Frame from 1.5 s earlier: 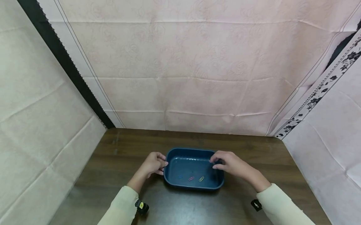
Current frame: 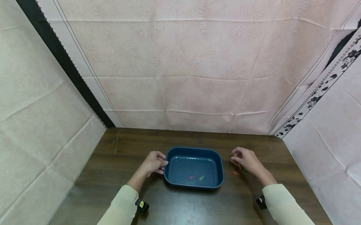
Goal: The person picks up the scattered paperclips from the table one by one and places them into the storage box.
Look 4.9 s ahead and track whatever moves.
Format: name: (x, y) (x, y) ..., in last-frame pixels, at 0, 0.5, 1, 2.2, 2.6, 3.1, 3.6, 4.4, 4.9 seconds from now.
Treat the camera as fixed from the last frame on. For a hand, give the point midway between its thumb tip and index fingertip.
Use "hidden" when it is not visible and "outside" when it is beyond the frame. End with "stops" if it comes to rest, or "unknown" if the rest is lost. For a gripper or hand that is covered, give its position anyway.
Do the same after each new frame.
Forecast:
pink paperclip: (232, 161) (231, 161) (231, 161) (229, 161) (228, 160) (227, 160) (227, 160) (226, 152) (219, 150)
right hand: (231, 156) (231, 159) (231, 159) (229, 160) (228, 160) (227, 161) (227, 159) (227, 153) (219, 150)

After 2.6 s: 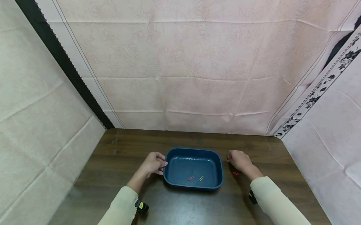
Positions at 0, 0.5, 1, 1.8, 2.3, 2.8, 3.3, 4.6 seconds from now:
pink paperclip: (227, 161) (227, 161) (226, 160) (226, 153) (218, 150) (209, 152) (199, 155) (181, 165)
right hand: (227, 161) (227, 161) (226, 160) (227, 153) (218, 151) (209, 152) (198, 155) (180, 166)

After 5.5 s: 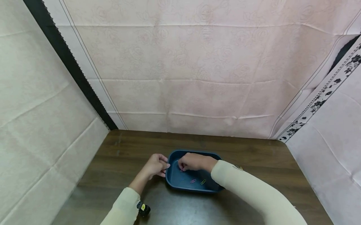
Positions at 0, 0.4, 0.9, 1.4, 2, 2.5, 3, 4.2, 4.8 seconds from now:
right hand: (180, 171) (179, 172) (178, 172) (178, 171) (182, 169) (187, 166) (195, 160) (225, 157) (239, 163)

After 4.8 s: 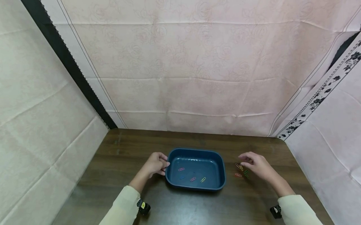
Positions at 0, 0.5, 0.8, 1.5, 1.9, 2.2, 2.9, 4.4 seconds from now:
green paperclip: (246, 174) (246, 174) (246, 174) (246, 174) (246, 175) (246, 174) (245, 172) (222, 163)
right hand: (239, 161) (244, 169) (245, 171) (245, 176) (246, 175) (246, 176) (245, 172) (223, 163)

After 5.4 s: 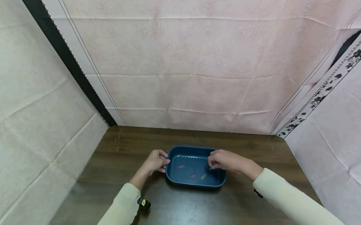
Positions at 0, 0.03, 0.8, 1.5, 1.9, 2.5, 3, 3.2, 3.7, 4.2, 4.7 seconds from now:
right hand: (211, 169) (211, 169) (209, 176) (208, 177) (208, 172) (212, 165) (219, 159) (224, 157) (236, 157) (236, 159) (236, 162)

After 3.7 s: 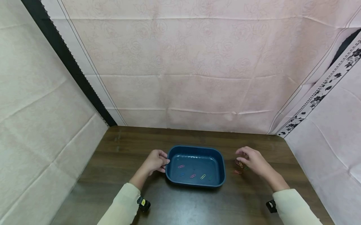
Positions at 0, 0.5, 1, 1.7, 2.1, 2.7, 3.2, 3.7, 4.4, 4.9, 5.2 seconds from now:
light pink paperclip: (237, 162) (237, 162) (236, 162) (235, 162) (233, 159) (224, 154) (214, 154) (203, 154) (190, 157) (182, 159) (180, 160)
right hand: (236, 157) (235, 159) (236, 162) (234, 162) (233, 159) (224, 155) (213, 155) (202, 154) (189, 158) (181, 160) (179, 161)

